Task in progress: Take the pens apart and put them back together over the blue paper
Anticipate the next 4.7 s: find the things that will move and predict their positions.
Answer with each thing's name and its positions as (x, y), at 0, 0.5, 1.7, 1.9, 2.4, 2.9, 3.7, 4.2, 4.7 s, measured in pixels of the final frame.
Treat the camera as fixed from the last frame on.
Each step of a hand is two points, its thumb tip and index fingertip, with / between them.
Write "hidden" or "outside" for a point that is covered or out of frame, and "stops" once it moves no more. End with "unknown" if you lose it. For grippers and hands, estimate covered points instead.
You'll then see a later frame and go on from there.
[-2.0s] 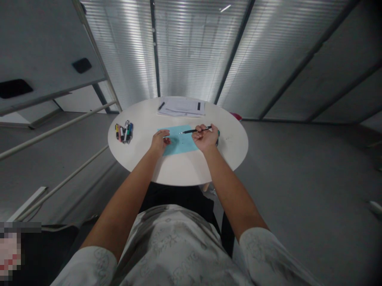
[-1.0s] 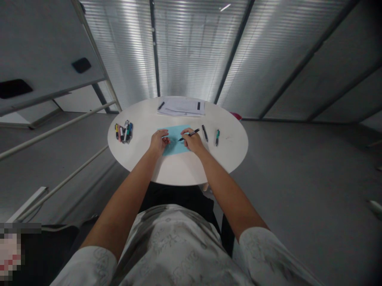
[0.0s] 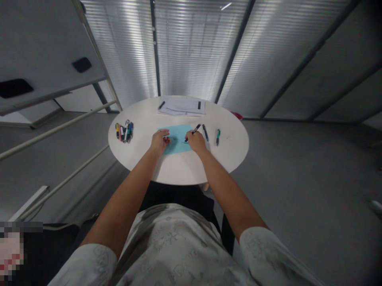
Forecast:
black pen: (193, 133) (197, 132) (209, 127) (211, 126) hidden hidden hidden hidden hidden
right hand: (187, 133)/(185, 139) (193, 129)/(189, 132) (207, 132)/(210, 120) (210, 133)/(207, 128) (210, 134)/(208, 132) (200, 136)/(198, 135) (201, 135)/(202, 133) stops

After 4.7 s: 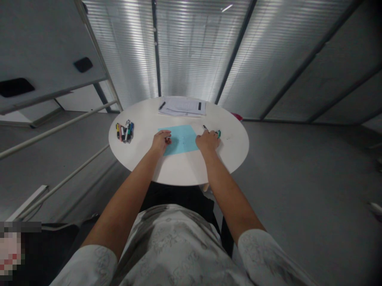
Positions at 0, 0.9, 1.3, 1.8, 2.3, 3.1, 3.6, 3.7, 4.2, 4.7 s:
blue and black pen: (131, 133) (131, 133) (131, 133) (134, 129) (136, 125) (143, 127) (177, 124) (181, 127) (175, 128) (176, 130)
left hand: (171, 135)/(170, 132) (170, 135)/(169, 133) (171, 135)/(170, 132) (139, 129)/(138, 125) (136, 132)/(133, 127) (143, 130)/(138, 129) (171, 124)/(167, 127) (173, 125)/(169, 129) (164, 125)/(161, 130) (164, 128)/(161, 130)
right hand: (201, 136)/(205, 133) (182, 134)/(184, 130) (183, 135)/(184, 130) (184, 135)/(187, 133) (183, 135)/(187, 133) (184, 136)/(187, 134) (193, 123)/(188, 130) (192, 121)/(187, 129) (187, 127)/(186, 128) (188, 126)/(187, 129)

